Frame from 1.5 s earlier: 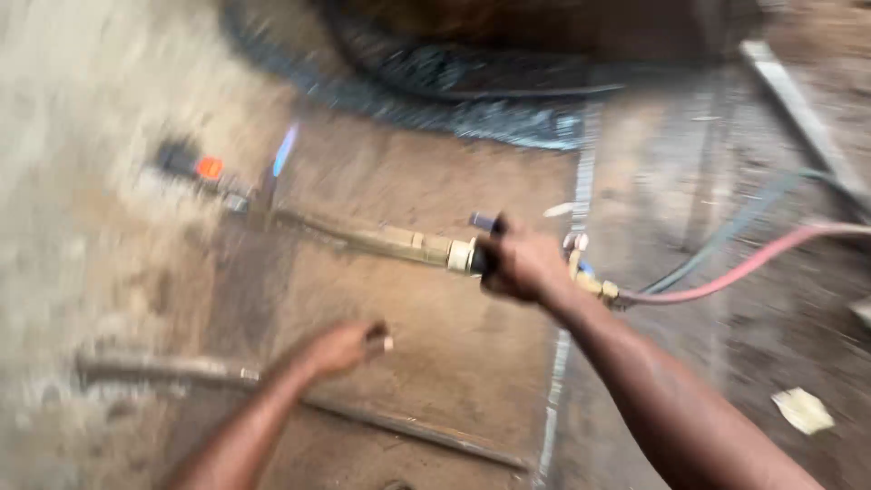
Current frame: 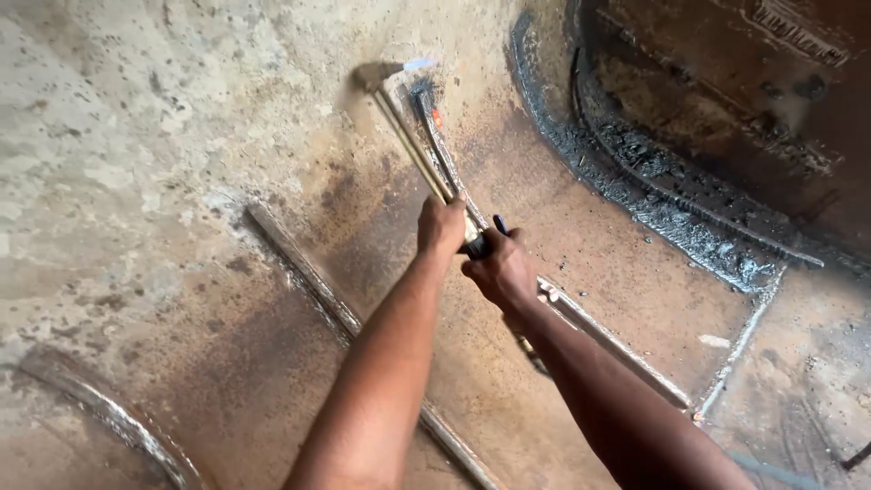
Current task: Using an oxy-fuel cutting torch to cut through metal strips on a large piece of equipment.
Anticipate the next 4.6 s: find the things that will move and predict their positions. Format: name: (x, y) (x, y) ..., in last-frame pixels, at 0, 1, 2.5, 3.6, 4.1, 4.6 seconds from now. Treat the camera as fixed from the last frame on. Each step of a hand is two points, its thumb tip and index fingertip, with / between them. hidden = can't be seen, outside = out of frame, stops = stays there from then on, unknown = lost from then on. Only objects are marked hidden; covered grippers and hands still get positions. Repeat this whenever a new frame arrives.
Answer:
brass oxy-fuel cutting torch: (455, 215) (473, 151) (437, 132) (428, 126) stops
left hand: (461, 193)/(446, 204) (425, 125)/(411, 128) (465, 155)/(428, 138) (451, 137)/(424, 133) stops
right hand: (471, 269)/(482, 248) (501, 212)/(507, 184) (474, 198)/(482, 170) (454, 180)/(483, 130) stops

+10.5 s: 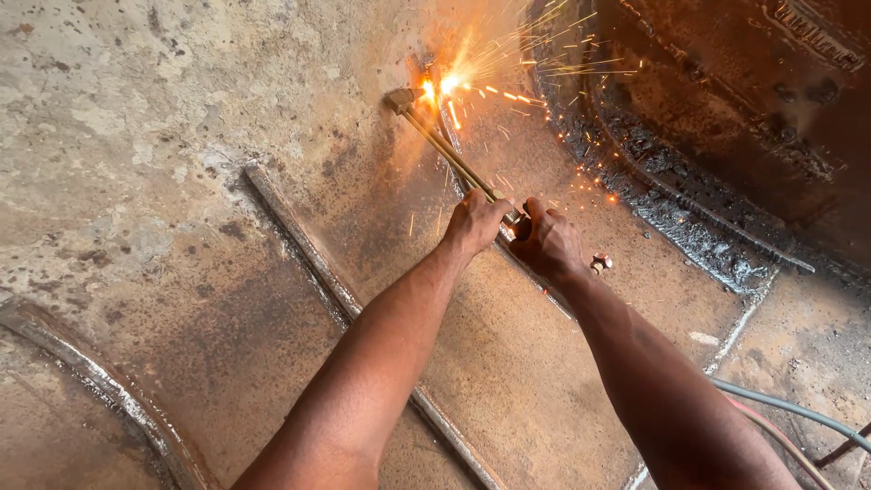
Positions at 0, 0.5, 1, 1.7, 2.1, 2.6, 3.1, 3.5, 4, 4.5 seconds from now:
left hand: (511, 199)/(490, 212) (510, 198)/(490, 209) (509, 211)/(497, 208) (513, 201)/(487, 207) (511, 199)/(486, 206) (509, 205)/(493, 210) (511, 199)/(488, 210) (510, 205)/(489, 208) (511, 207)/(491, 215) (501, 214)/(497, 214)

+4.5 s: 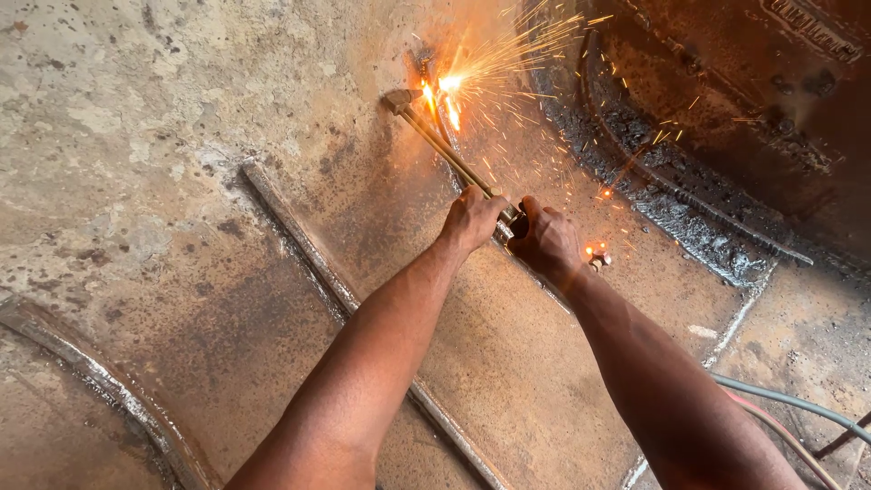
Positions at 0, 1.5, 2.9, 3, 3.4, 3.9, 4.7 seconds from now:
left hand: (498, 212)/(495, 211) (507, 198)/(488, 210) (511, 197)/(488, 207) (511, 196)/(482, 199) (509, 197)/(489, 208) (511, 194)/(479, 196) (509, 195)/(484, 202)

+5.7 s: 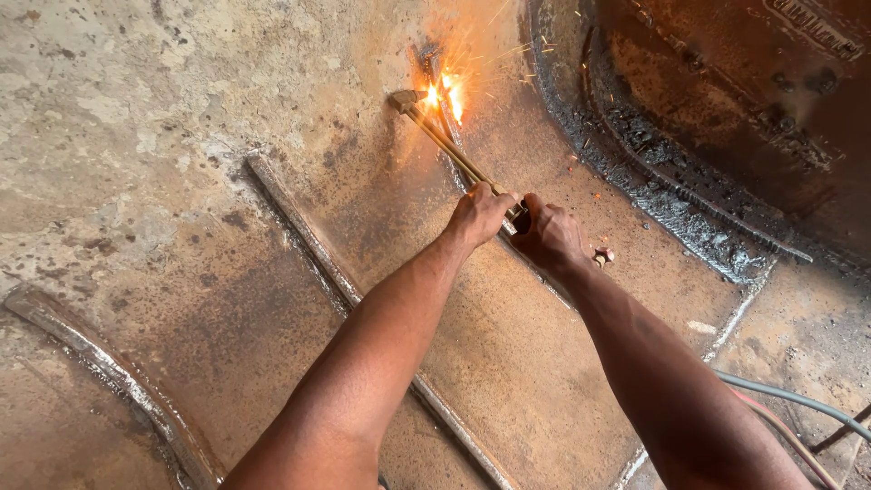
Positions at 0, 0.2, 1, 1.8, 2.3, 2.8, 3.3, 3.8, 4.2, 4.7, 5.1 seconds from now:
left hand: (514, 195)/(496, 209) (514, 194)/(494, 208) (512, 192)/(480, 190) (514, 200)/(495, 210) (514, 197)/(494, 209) (503, 197)/(492, 207) (377, 177)/(364, 181) (526, 225)/(500, 233) stops

